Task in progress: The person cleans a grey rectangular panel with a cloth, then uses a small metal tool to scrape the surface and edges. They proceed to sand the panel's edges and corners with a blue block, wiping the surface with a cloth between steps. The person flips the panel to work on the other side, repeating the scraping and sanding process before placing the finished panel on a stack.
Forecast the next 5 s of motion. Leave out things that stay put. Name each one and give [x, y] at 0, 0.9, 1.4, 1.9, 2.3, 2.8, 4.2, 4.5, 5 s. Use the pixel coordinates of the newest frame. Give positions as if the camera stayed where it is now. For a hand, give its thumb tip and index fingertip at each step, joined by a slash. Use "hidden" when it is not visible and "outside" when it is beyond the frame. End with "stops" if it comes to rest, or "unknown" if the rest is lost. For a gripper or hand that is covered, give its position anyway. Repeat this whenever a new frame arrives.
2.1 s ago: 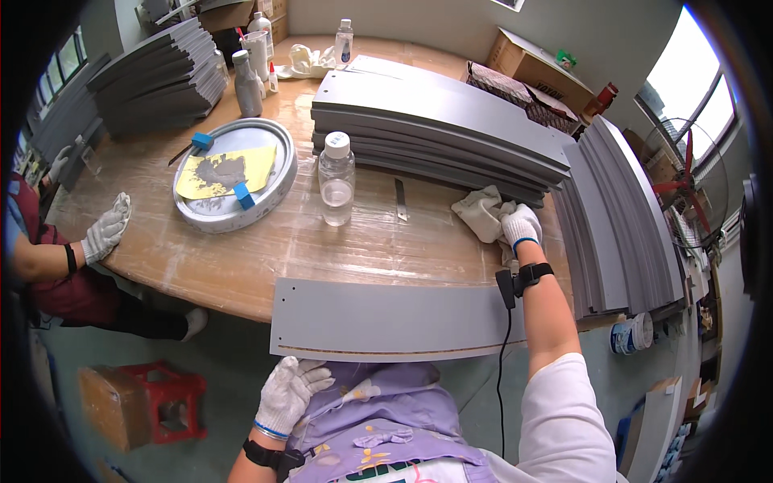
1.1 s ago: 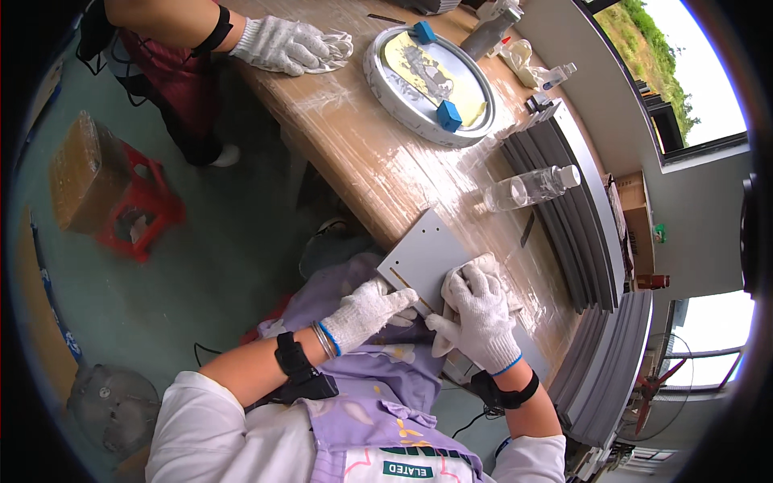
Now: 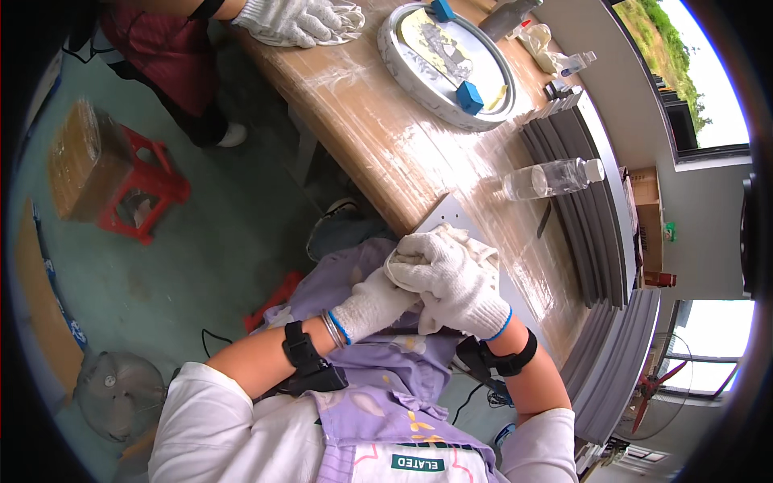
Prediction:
grey rectangular panel: [477, 272] [490, 296] [510, 332] [500, 327] [490, 322] [478, 313] [472, 301] [469, 301] [475, 317]
stained off-white cloth: [447, 260] [523, 338] [486, 333] [531, 394] [559, 406] [579, 325] [427, 175] [520, 284] [563, 260]
left hand: [421, 294]/[427, 274] [352, 215]/[352, 207] [385, 210]/[385, 177] [393, 215]/[392, 183] [359, 183]/[387, 151] [373, 224]/[414, 206] [398, 238]/[414, 214] [399, 236]/[416, 218] [402, 244]/[433, 231]
right hand: [419, 296]/[398, 267] [552, 329]/[561, 296] [440, 307]/[459, 287] [534, 390]/[536, 390] [575, 412]/[584, 406] [601, 332]/[613, 319] [435, 215]/[458, 178] [522, 307]/[544, 289] [619, 347]/[602, 333]

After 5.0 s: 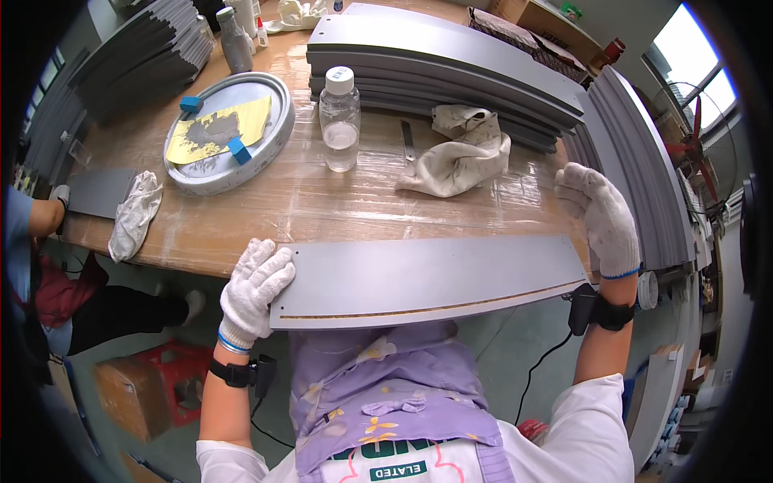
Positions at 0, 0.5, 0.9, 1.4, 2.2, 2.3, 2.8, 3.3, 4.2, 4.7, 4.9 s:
grey rectangular panel: [429, 279] [418, 268] [420, 271] [411, 269] [412, 284] [411, 289] [406, 293] [406, 298] [413, 293] stops
small metal scraper blade: [408, 140] [408, 140] [408, 140] [408, 140] [408, 140] [408, 140] [408, 140] [406, 130] [465, 238] [415, 244] [421, 243]
left hand: [287, 296]/[294, 269] [262, 276]/[284, 271] [237, 288]/[286, 280] [229, 305]/[289, 283] [277, 318]/[299, 301] [277, 320]/[297, 302] [280, 321]/[299, 304] [284, 322]/[304, 305] [288, 305]/[302, 306] stops
right hand: [596, 176]/[567, 178] [516, 275]/[498, 275] [530, 282]/[508, 295] [328, 368]/[307, 358] [447, 254]/[445, 235] [441, 255]/[439, 234] [400, 257]/[395, 239] [412, 148]/[422, 145] [463, 263]/[469, 237] [427, 282]/[425, 235] [423, 283]/[421, 236]

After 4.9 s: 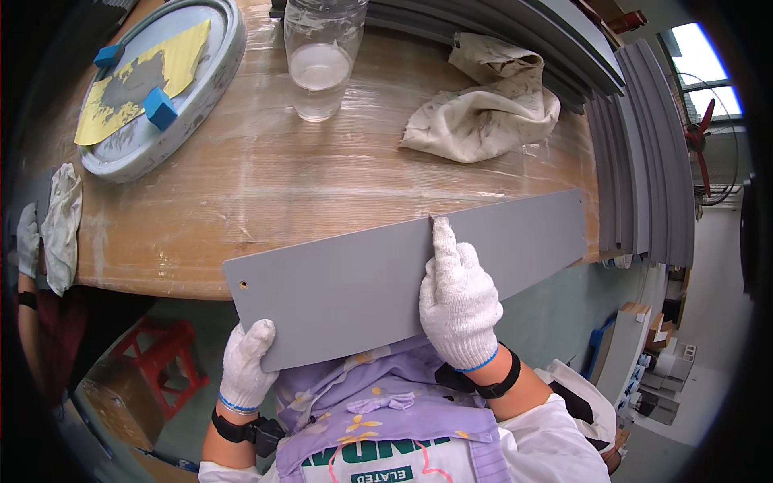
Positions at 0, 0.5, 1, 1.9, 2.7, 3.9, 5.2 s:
grey rectangular panel: [408, 275] [397, 281] [407, 277] [393, 277] [367, 292] [439, 241] [445, 253]
small metal scraper blade: [431, 226] [391, 237] [494, 216] hidden [336, 225] [594, 238] [586, 172]
left hand: [259, 318]/[283, 318] [263, 324]/[282, 305] [261, 324]/[278, 307] [304, 369]/[299, 319] [263, 379]/[289, 331] [222, 322]/[237, 302] [289, 346]/[310, 339]
right hand: [431, 276]/[434, 218] [413, 280]/[408, 221] [479, 247]/[500, 200] [266, 309]/[235, 264] [365, 270]/[335, 229] [587, 250]/[594, 238] [588, 188]/[590, 179]

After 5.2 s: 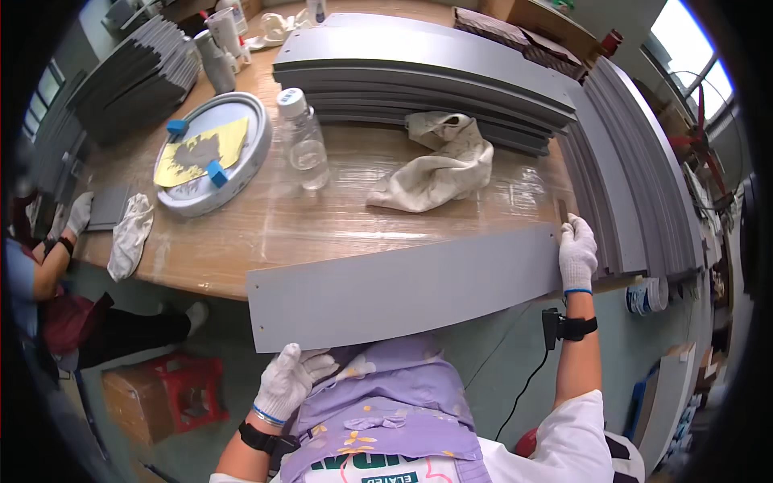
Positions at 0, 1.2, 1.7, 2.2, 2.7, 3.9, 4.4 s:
grey rectangular panel: [417, 287] [345, 284] [348, 283] [343, 284] [331, 286] [350, 297] [349, 299]
blue sanding block: [216, 173] [223, 219] [232, 255] [230, 260] [229, 246] [235, 339] [240, 346]
left hand: [287, 345]/[304, 343] [318, 325]/[341, 319] [320, 322]/[343, 315] [322, 322]/[345, 321] [313, 322]/[341, 320] [324, 326]/[339, 318] [328, 328]/[338, 319]
right hand: [567, 225]/[570, 217] [224, 218]/[228, 195] [247, 258]/[234, 234] [248, 271]/[233, 249] [244, 252]/[232, 232] [263, 338]/[231, 333] [267, 341]/[235, 338]

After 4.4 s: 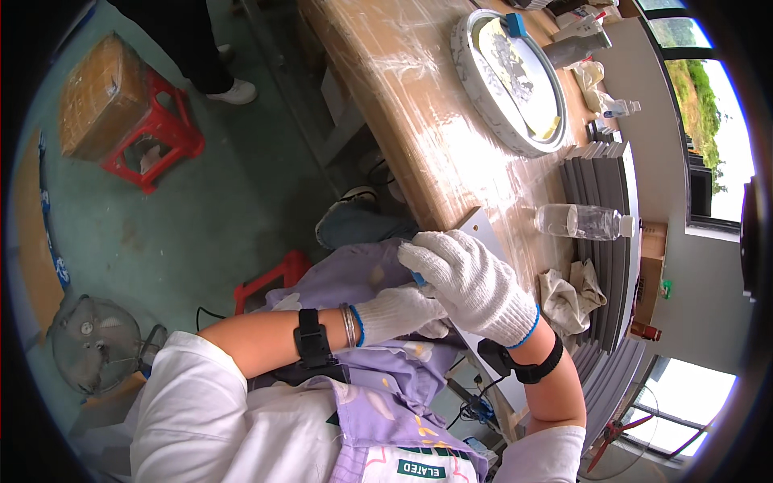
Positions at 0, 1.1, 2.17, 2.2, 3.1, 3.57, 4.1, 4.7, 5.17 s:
grey rectangular panel: [486, 316] [486, 319] [480, 305] [478, 304] [481, 315] [478, 329] [473, 330] [471, 326] [463, 328]
blue sanding block: [419, 277] [424, 284] [499, 215] [495, 212] [530, 289] [546, 334] [552, 355] [559, 373] [556, 378]
left hand: [445, 314]/[443, 308] [450, 305]/[449, 314] [431, 316]/[438, 312] [431, 316]/[438, 312] [420, 309]/[430, 314] [413, 301]/[425, 307] [406, 289]/[413, 300] [407, 280]/[415, 284] [402, 270]/[410, 271]
right hand: [432, 292]/[408, 254] [435, 299]/[415, 256] [501, 218]/[504, 199] [497, 215]/[502, 195] [522, 289]/[536, 272] [540, 335]/[552, 328] [546, 356]/[555, 347] [554, 371]/[558, 369] [553, 383]/[560, 376]

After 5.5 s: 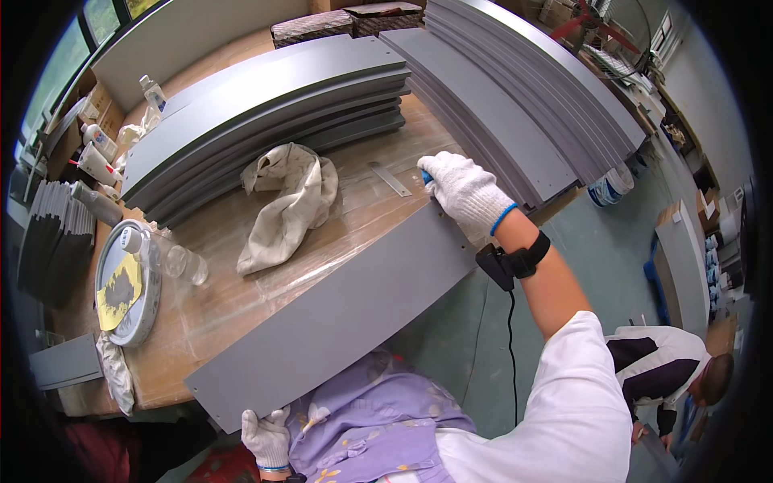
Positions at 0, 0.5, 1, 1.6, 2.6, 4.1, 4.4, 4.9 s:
grey rectangular panel: [344, 316] [342, 315] [340, 316] [332, 295] [342, 288] [349, 296] [346, 295] [343, 294]
blue sanding block: [428, 176] [434, 173] [337, 241] [466, 216] [463, 237] [480, 247] stops
left hand: [244, 411]/[250, 400] [245, 409]/[250, 399] [243, 406]/[250, 395] [234, 401]/[247, 385] [253, 386]/[259, 371] [257, 393]/[262, 377] [252, 390]/[260, 370] [246, 388]/[264, 369]
right hand: [436, 182]/[429, 169] [435, 176]/[433, 161] [353, 244]/[348, 235] [473, 212]/[470, 202] [474, 233]/[464, 225] [493, 244]/[483, 229] stops

